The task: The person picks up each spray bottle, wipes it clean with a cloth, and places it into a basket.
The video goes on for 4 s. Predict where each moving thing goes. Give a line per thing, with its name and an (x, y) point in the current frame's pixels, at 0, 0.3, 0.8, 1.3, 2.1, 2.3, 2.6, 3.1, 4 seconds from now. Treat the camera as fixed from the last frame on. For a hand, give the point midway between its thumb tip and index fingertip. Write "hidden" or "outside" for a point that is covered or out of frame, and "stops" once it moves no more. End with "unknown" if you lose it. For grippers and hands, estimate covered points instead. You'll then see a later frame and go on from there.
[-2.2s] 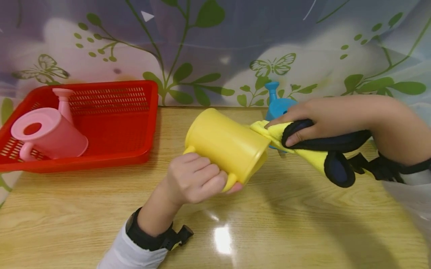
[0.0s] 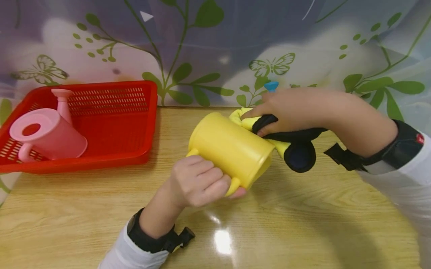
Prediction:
yellow watering can: (230, 150) (231, 150) (230, 149) (228, 151) (227, 151) (225, 150) (226, 151) (219, 143) (192, 127)
yellow and black cloth: (279, 132) (288, 139) (302, 139) (294, 141) (279, 141) (283, 141) (290, 141) (302, 131) (312, 144)
left hand: (233, 181) (234, 180) (233, 179) (232, 179) (230, 181) (229, 179) (230, 179) (223, 171) (184, 143)
right hand: (247, 131) (261, 135) (277, 135) (268, 139) (259, 138) (262, 140) (270, 141) (281, 125) (299, 130)

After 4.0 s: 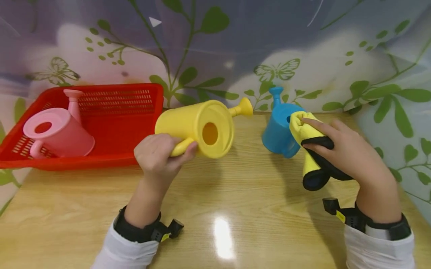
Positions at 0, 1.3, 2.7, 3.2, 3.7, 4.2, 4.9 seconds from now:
yellow watering can: (195, 129) (86, 115) (103, 128) (99, 129) stops
yellow and black cloth: (315, 149) (327, 150) stops
left hand: (187, 145) (65, 123) (94, 132) (89, 140) (90, 148) (90, 151) (90, 121)
right hand: (303, 135) (313, 136) (313, 135) (309, 136) (311, 136) stops

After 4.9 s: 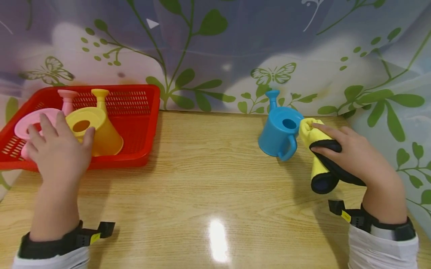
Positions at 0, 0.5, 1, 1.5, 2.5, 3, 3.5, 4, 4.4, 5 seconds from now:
blue watering can: (280, 132) (280, 132) (280, 132) (280, 132) (279, 130) (276, 129) (267, 133) (244, 139) (236, 139) (234, 141)
yellow and black cloth: (323, 153) (323, 153) (326, 152) (326, 152) (325, 153) (325, 154) (323, 154) (321, 154) (318, 152) (311, 153)
left hand: (85, 122) (187, 128) (251, 141) (281, 150) (289, 147) (280, 136) (260, 131) (229, 132) (213, 129) (207, 130)
right hand: (309, 138) (309, 137) (312, 136) (312, 136) (312, 137) (311, 137) (309, 137) (308, 137) (305, 136) (300, 140)

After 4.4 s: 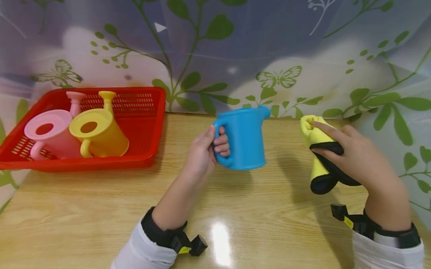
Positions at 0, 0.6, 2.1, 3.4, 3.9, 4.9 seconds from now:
blue watering can: (242, 139) (240, 141) (238, 140) (242, 151) (235, 145) (236, 141)
yellow and black cloth: (324, 153) (317, 154) (267, 185) (274, 145) (263, 153) (263, 190)
left hand: (219, 130) (213, 130) (221, 134) (227, 139) (216, 134) (207, 131)
right hand: (311, 137) (306, 141) (257, 175) (264, 141) (252, 153) (256, 183)

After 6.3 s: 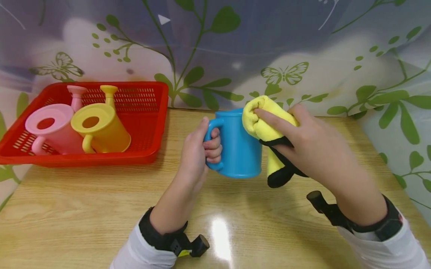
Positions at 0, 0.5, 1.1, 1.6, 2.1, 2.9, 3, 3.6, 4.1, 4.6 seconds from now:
blue watering can: (239, 144) (236, 141) (234, 137) (234, 138) (236, 140) (238, 142) (238, 142) (235, 139) (232, 137) (233, 136)
yellow and black cloth: (273, 134) (268, 150) (268, 179) (270, 175) (274, 153) (276, 132) (276, 134) (274, 151) (276, 173) (278, 181)
left hand: (212, 129) (207, 127) (202, 125) (202, 125) (206, 126) (208, 127) (207, 127) (202, 125) stops
right hand: (264, 130) (259, 148) (262, 177) (265, 172) (265, 152) (267, 127) (267, 128) (261, 147) (263, 171) (270, 179)

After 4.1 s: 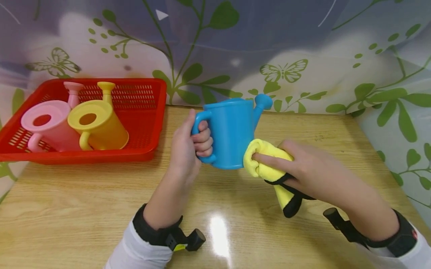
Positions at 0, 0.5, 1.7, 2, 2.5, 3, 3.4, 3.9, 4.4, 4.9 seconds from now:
yellow and black cloth: (274, 170) (277, 179) (276, 132) (276, 128) (273, 140) (274, 158) (277, 168) (281, 169) (280, 152) (279, 132)
right hand: (261, 169) (268, 177) (268, 126) (268, 122) (264, 137) (265, 153) (268, 165) (270, 166) (270, 150) (271, 128)

